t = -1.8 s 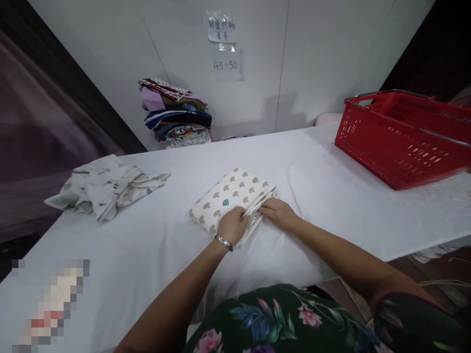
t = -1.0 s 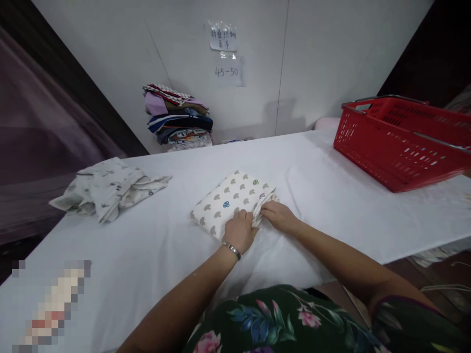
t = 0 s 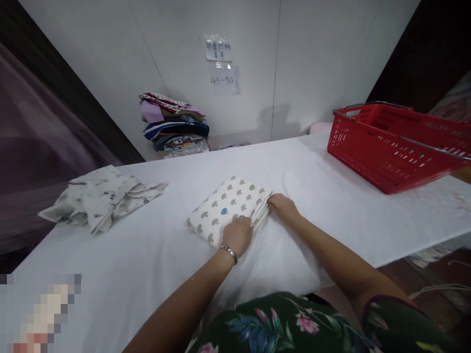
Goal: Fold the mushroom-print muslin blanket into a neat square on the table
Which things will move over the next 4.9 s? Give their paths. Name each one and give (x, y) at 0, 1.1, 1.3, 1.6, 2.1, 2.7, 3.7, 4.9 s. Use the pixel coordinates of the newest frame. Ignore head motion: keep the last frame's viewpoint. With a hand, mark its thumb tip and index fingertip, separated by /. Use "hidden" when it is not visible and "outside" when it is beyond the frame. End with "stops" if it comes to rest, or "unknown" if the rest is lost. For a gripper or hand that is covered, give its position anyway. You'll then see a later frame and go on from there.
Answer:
mushroom-print muslin blanket: (230, 209) (229, 209) (229, 209) (229, 210) (229, 213) (232, 214) (275, 226) (246, 225)
left hand: (250, 227)/(249, 227) (249, 229)/(249, 227) (250, 230)/(250, 228) (248, 234)/(250, 229) (233, 257)/(237, 237) (218, 248)/(230, 232) (244, 236)/(241, 216) (203, 218)/(202, 229)
right hand: (270, 204)/(266, 203) (276, 192)/(275, 195) (274, 189)/(272, 196) (268, 197)/(270, 199) (269, 198)/(267, 196) (263, 195)/(264, 194) unknown

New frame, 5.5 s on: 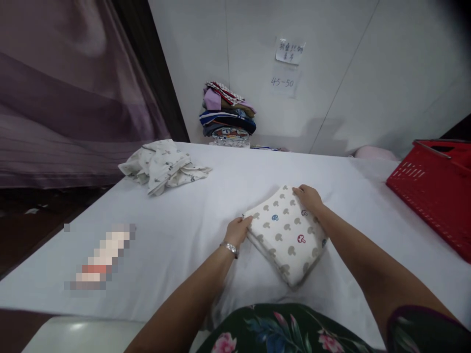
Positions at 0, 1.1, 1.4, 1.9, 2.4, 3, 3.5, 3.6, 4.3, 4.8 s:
mushroom-print muslin blanket: (285, 232) (286, 231) (285, 229) (284, 229) (285, 227) (285, 229) (286, 230) (286, 231) (298, 211) (297, 226)
left hand: (253, 216)/(249, 226) (249, 216)/(249, 232) (275, 241)/(269, 255) (273, 247)/(266, 257) (284, 236)/(273, 215) (280, 232)/(272, 216) (269, 205)/(261, 210) (270, 208)/(262, 212) (273, 207)/(267, 212) (278, 233)/(269, 227)
right hand: (293, 189)/(296, 194) (299, 191)/(302, 197) (318, 202)/(318, 210) (320, 207)/(319, 209) (283, 223)/(284, 209) (310, 214)/(312, 203) (321, 240)/(312, 241) (318, 235)/(308, 238) (323, 207)/(320, 202) (323, 231)/(332, 219)

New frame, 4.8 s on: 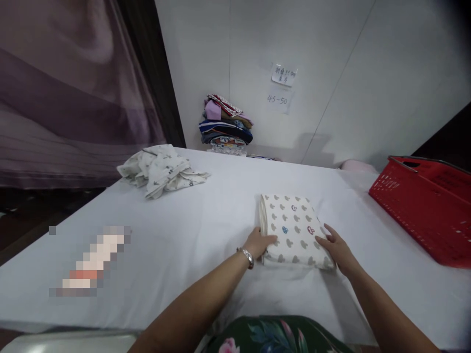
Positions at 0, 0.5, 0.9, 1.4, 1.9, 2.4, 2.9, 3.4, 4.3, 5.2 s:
left hand: (275, 236)/(266, 232) (259, 210)/(260, 209) (264, 203)/(264, 201) (267, 203)/(266, 198) (265, 203)/(265, 203) (263, 201)/(263, 199) (271, 206)/(271, 213) (280, 213)/(282, 215) (269, 202)/(271, 205) (264, 198)/(266, 202)
right hand: (316, 235)/(324, 225) (265, 237)/(269, 228) (275, 220)/(273, 217) (276, 214)/(276, 210) (275, 215)/(274, 211) (284, 208)/(282, 206) (287, 209)/(290, 201) (287, 209)/(289, 201) (282, 206)/(279, 204) (287, 213)/(289, 203)

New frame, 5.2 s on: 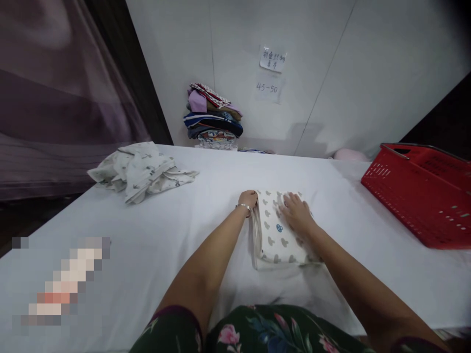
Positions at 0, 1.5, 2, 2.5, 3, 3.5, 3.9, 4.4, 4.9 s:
left hand: (256, 195)/(258, 199) (264, 225)/(264, 224) (260, 239)/(257, 249) (270, 249)/(261, 257) (270, 259)/(260, 267) (270, 260)/(262, 270) (271, 265)/(263, 276) (268, 261)/(266, 278) (267, 258)/(265, 277)
right hand: (281, 209)/(282, 198) (267, 259)/(264, 250) (269, 260)/(266, 252) (271, 267)/(264, 258) (274, 220)/(269, 217) (258, 199)/(255, 198) (260, 195)/(257, 193) (254, 197)/(253, 195) (252, 198)/(253, 194)

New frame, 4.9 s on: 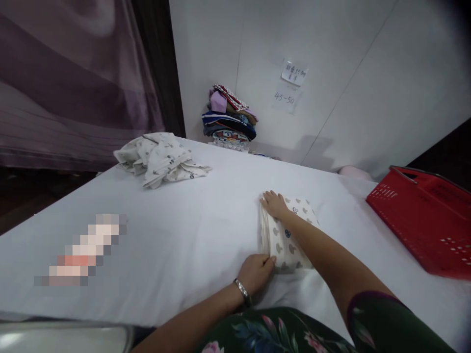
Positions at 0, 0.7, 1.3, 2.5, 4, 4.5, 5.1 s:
left hand: (275, 257)/(270, 275) (262, 217)/(262, 221) (268, 199)/(265, 198) (270, 260)/(279, 257) (264, 224)/(264, 225) (268, 220)/(266, 218) (268, 212)/(268, 212)
right hand: (262, 199)/(263, 196) (322, 233)/(322, 224) (325, 251)/(322, 247) (336, 277)/(328, 257) (275, 229)/(273, 216) stops

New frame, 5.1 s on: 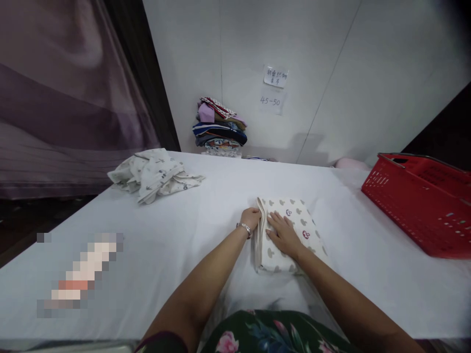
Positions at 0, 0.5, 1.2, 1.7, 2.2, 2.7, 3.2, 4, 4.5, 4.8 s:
left hand: (261, 214)/(262, 213) (261, 207)/(261, 209) (256, 204)/(257, 206) unknown
right hand: (269, 231)/(266, 218) (268, 231)/(265, 219) (270, 225)/(266, 215) (258, 207)/(256, 197) (257, 208)/(256, 198) (288, 205)/(291, 197) (291, 208)/(294, 199) (278, 230)/(277, 217) (264, 227)/(270, 230) (270, 228)/(272, 231)

